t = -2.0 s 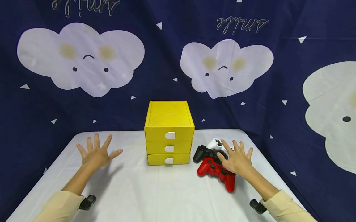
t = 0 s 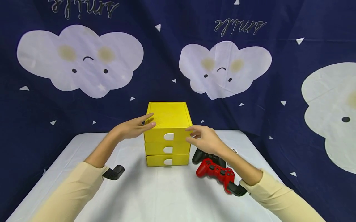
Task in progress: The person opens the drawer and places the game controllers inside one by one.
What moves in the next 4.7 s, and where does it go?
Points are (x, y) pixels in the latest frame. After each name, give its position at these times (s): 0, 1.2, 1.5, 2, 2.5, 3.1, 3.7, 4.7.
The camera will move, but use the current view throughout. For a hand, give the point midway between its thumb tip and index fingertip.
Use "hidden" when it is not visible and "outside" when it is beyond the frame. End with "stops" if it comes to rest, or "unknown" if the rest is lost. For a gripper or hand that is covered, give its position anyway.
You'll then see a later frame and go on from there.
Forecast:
yellow drawer with white handle: (168, 136) (167, 135) (167, 135) (168, 136) (167, 138) (168, 145) (169, 155) (169, 157)
right hand: (186, 135) (171, 136) (171, 135) (171, 136) (172, 139) (172, 148) (174, 164) (174, 162)

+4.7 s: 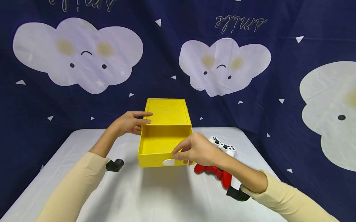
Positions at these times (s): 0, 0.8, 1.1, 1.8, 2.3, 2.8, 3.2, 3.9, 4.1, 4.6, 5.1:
red game controller: (214, 170) (214, 170) (214, 170) (214, 170) (214, 170) (214, 166) (214, 166) (214, 164) (216, 159) (220, 131) (207, 115)
right hand: (174, 158) (205, 139) (214, 147) (225, 164) (223, 171) (221, 172) (220, 170) (221, 169) (223, 163) (227, 134) (214, 118)

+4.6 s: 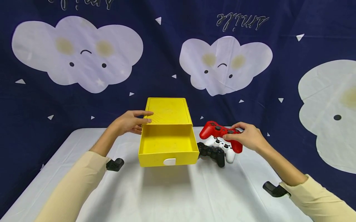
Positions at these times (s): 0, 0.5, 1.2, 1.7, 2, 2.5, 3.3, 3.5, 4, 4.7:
red game controller: (221, 133) (208, 116) (175, 123) (169, 131) (169, 135) (169, 139) stops
right hand: (228, 134) (215, 117) (182, 122) (175, 131) (173, 134) (173, 138) (172, 141) (173, 141) (174, 138) (185, 144)

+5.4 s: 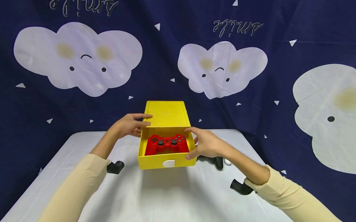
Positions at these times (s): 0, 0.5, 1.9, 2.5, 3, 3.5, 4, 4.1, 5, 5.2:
yellow drawer with white handle: (167, 156) (167, 153) (167, 146) (167, 141) (166, 137) (166, 135) stops
right hand: (185, 144) (185, 140) (184, 135) (184, 132) (183, 130) (184, 129) (183, 129) (184, 129) (176, 136) (172, 141)

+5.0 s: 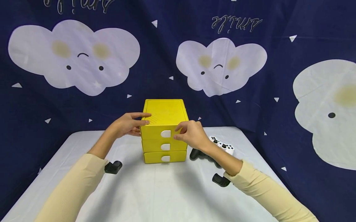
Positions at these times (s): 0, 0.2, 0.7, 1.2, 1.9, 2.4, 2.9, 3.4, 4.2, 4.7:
yellow drawer with white handle: (165, 146) (165, 146) (165, 145) (164, 146) (164, 146) (164, 148) (165, 152) (165, 156) (165, 165) (165, 168)
right hand: (175, 135) (171, 140) (169, 145) (168, 148) (168, 148) (168, 149) (169, 153) (169, 160) (170, 174) (170, 179)

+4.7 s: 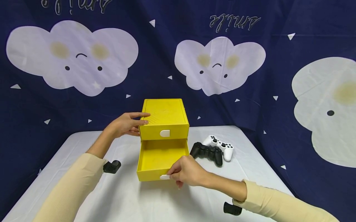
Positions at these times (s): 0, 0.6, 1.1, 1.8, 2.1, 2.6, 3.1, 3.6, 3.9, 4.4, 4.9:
right hand: (169, 178) (172, 176) (180, 157) (202, 140) (207, 142) (211, 143) (214, 148) (213, 150) (211, 151) (211, 154) (211, 154)

